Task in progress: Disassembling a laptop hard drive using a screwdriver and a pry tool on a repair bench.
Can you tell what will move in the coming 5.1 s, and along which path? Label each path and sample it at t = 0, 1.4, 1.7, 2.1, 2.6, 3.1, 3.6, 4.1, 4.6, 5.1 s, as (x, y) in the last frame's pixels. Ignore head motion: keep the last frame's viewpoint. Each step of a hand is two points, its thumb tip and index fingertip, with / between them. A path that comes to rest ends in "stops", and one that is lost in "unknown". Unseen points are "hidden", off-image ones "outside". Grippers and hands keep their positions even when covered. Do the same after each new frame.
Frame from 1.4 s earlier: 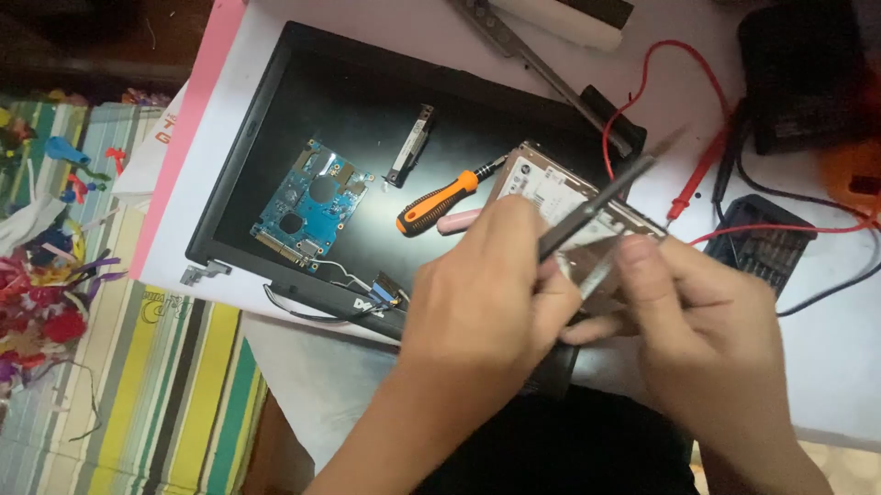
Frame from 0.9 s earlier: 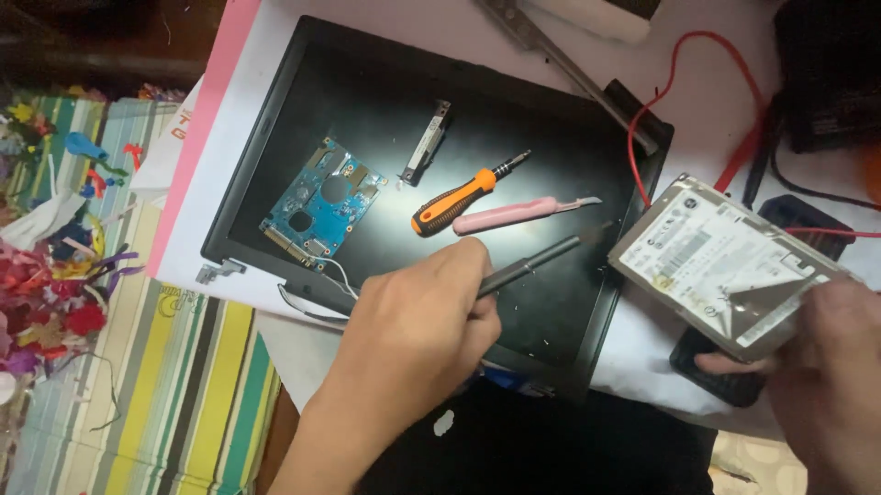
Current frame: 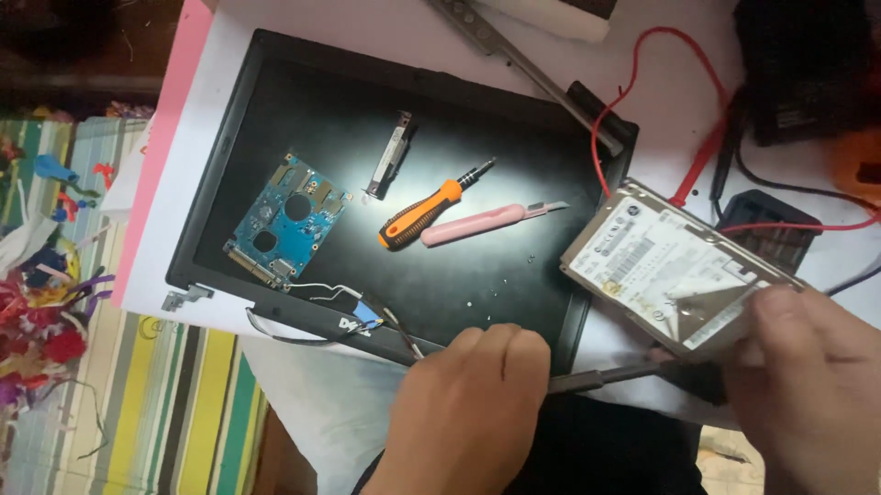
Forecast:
laptop hard drive with white label: (674, 272) (589, 290) (599, 289) (614, 278) (614, 287) (614, 289) (599, 311) (597, 305) (600, 295) (599, 286)
slim gray precision screwdriver: (585, 381) (624, 442) (609, 436) (562, 392) (573, 400) (563, 402) (535, 399) (530, 385) (523, 380) (535, 366)
left hand: (512, 377)/(518, 377) (643, 363)/(580, 411) (637, 426)/(574, 427) (551, 410)/(548, 384) (564, 415)/(556, 406) (559, 413)/(550, 409) (522, 401)/(539, 420) (513, 378)/(526, 411) (507, 373)/(526, 405) (527, 376)/(511, 406)
right hand: (765, 294)/(703, 307) (647, 330)/(658, 359) (667, 334)/(669, 354) (682, 321)/(677, 344) (677, 333)/(674, 350) (672, 340)/(667, 355) (641, 354)/(631, 371) (649, 334)/(636, 354) (666, 316)/(649, 311) (659, 325)/(687, 235)

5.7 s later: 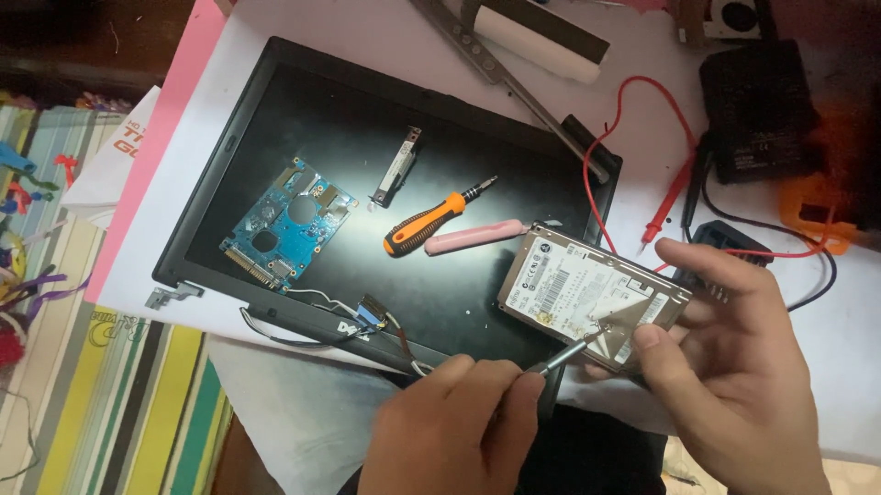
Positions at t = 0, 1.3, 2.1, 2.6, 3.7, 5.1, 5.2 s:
laptop hard drive with white label: (592, 298) (595, 286) (619, 285) (617, 288) (618, 288) (678, 266) (696, 267)
slim gray precision screwdriver: (537, 371) (553, 369) (570, 396) (566, 389) (560, 388) (493, 381) (454, 366)
left hand: (530, 383)/(508, 402) (548, 376)/(520, 423) (558, 389)/(550, 431) (549, 415)/(561, 454) (568, 422)/(559, 371) (496, 403)/(498, 378) (455, 388)/(457, 339)
right hand: (642, 331)/(662, 251) (633, 342)/(680, 249) (661, 343)/(733, 259) (646, 346)/(730, 270) (640, 340)/(708, 272) (721, 310)/(734, 241) (754, 298)/(761, 224)

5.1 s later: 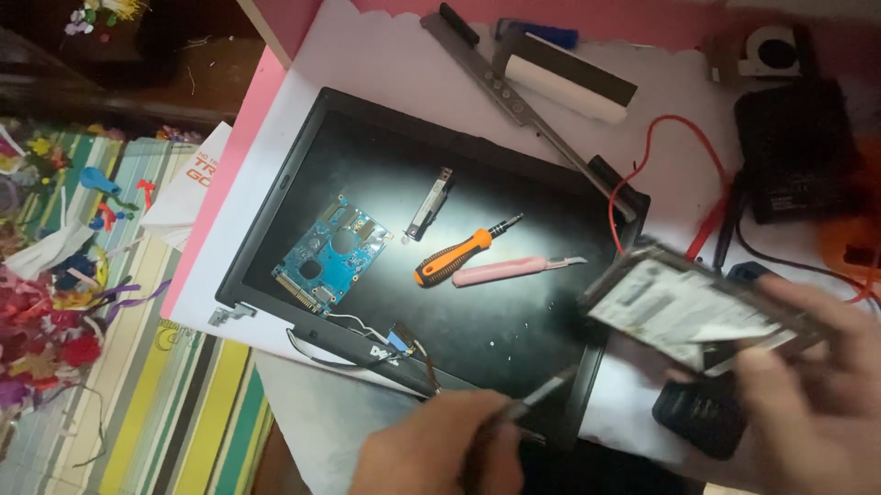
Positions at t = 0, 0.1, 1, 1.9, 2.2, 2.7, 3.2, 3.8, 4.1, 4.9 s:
laptop hard drive with white label: (699, 311) (720, 312) (661, 400) (638, 408) (638, 410) (636, 416) (630, 422) (631, 444) (631, 446) (642, 471)
slim gray precision screwdriver: (512, 412) (474, 396) (488, 384) (478, 387) (480, 386) (481, 389) (485, 390) (555, 418) (554, 426) (536, 457)
left hand: (514, 435)/(517, 410) (475, 417)/(478, 370) (493, 403)/(495, 357) (484, 398)/(482, 360) (483, 398)/(484, 358) (482, 403)/(481, 365) (483, 404)/(488, 368) (547, 437)/(561, 394) (545, 450)/(558, 403) (523, 475)/(550, 457)
right hand: (742, 359)/(759, 289) (780, 349)/(790, 272) (722, 321)/(691, 308) (662, 336)/(638, 324) (664, 332)/(634, 326) (657, 332)/(625, 337) (641, 333)/(610, 342) (621, 376)/(601, 366) (630, 376)/(602, 375) (637, 427)/(601, 422)

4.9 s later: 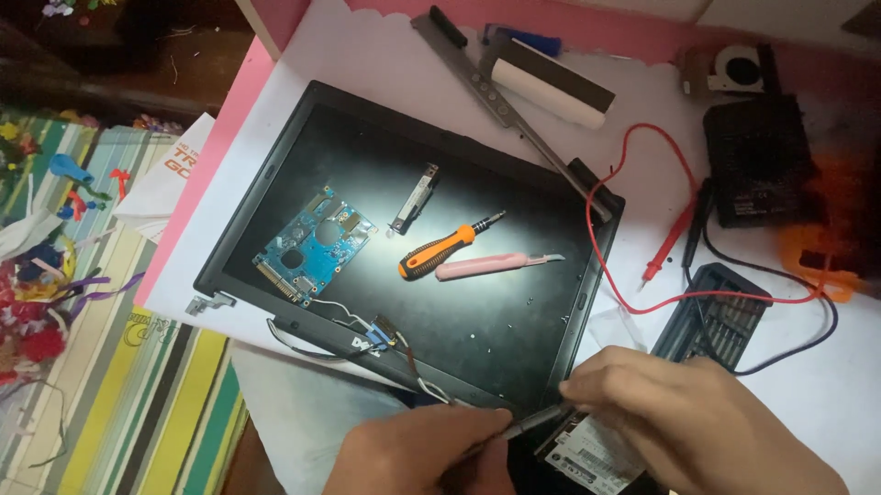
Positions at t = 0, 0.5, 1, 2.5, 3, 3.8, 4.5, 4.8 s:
laptop hard drive with white label: (606, 447) (587, 436) (595, 427) (601, 448) (596, 447) (589, 444) stops
slim gray precision screwdriver: (507, 433) (489, 423) (467, 397) (484, 403) (488, 407) (470, 401) stops
left hand: (493, 450)/(520, 434) (482, 435)/(498, 416) (459, 412)/(467, 386) (477, 419)/(484, 402) (476, 421)/(470, 435) (460, 420)/(471, 391) stops
right hand: (602, 406)/(569, 403) (575, 396)/(551, 376) (592, 371)/(570, 349) (571, 390)/(544, 377) (569, 391)/(541, 375) (563, 393)/(527, 360) stops

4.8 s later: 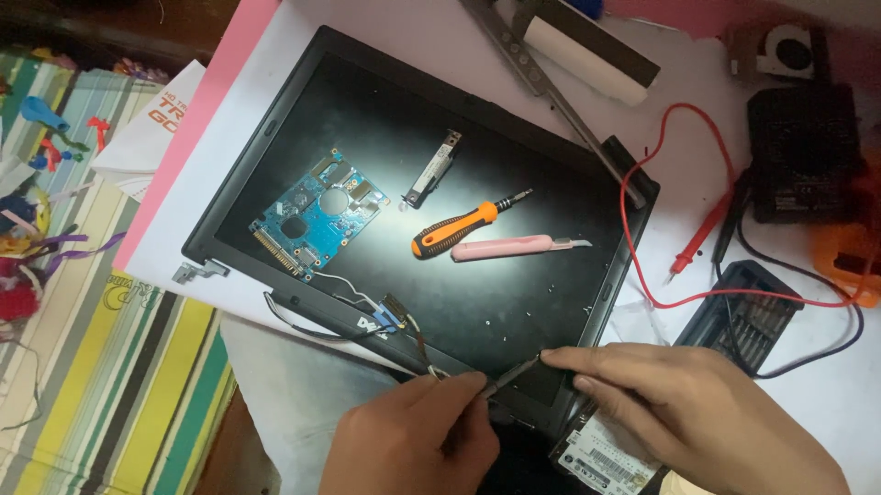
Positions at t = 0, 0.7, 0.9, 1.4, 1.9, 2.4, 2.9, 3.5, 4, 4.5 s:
laptop hard drive with white label: (613, 448) (613, 451) (611, 452) (612, 452) (612, 445) (633, 432) (651, 407) (644, 411) (637, 402) (664, 390)
slim gray precision screwdriver: (485, 393) (483, 394) (481, 396) (482, 393) (478, 391) (528, 437) (547, 430) (565, 435) (557, 435) (569, 443)
left hand: (475, 408)/(484, 385) (474, 412)/(480, 391) (480, 415)/(485, 394) (475, 413)/(464, 439) (471, 412)/(473, 421) (524, 451)/(533, 422) (543, 453)/(545, 416) (561, 448)/(558, 418) (561, 461)/(547, 418) (517, 467)/(502, 445)
right hand: (588, 395)/(546, 357) (586, 395)/(542, 357) (583, 398)/(540, 359) (592, 398)/(536, 360) (591, 381)/(552, 336) (630, 372)/(600, 372) (664, 375)/(663, 364) (655, 385)/(659, 374) (637, 388)/(649, 374) (638, 383)/(731, 380)

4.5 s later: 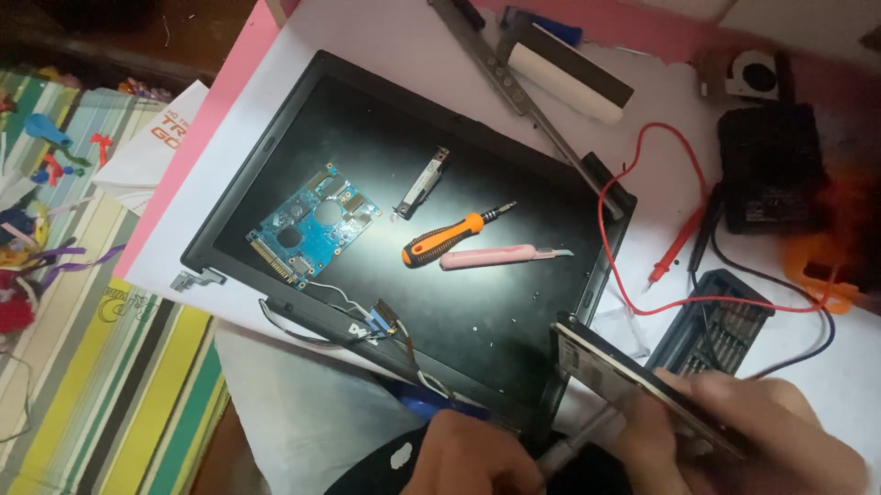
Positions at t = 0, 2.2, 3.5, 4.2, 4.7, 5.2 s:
laptop hard drive with white label: (644, 392) (612, 367) hidden (642, 428) (649, 438) (583, 453)
slim gray precision screwdriver: (562, 454) (538, 435) hidden (472, 375) (467, 376) (484, 375)
left hand: (511, 479)/(496, 456) (500, 419)/(502, 420) (533, 413)/(522, 428) (487, 383)/(461, 373) (482, 380)/(461, 381) (493, 379)/(471, 388)
right hand: (620, 386)/(704, 381) (618, 378)/(636, 378) unknown

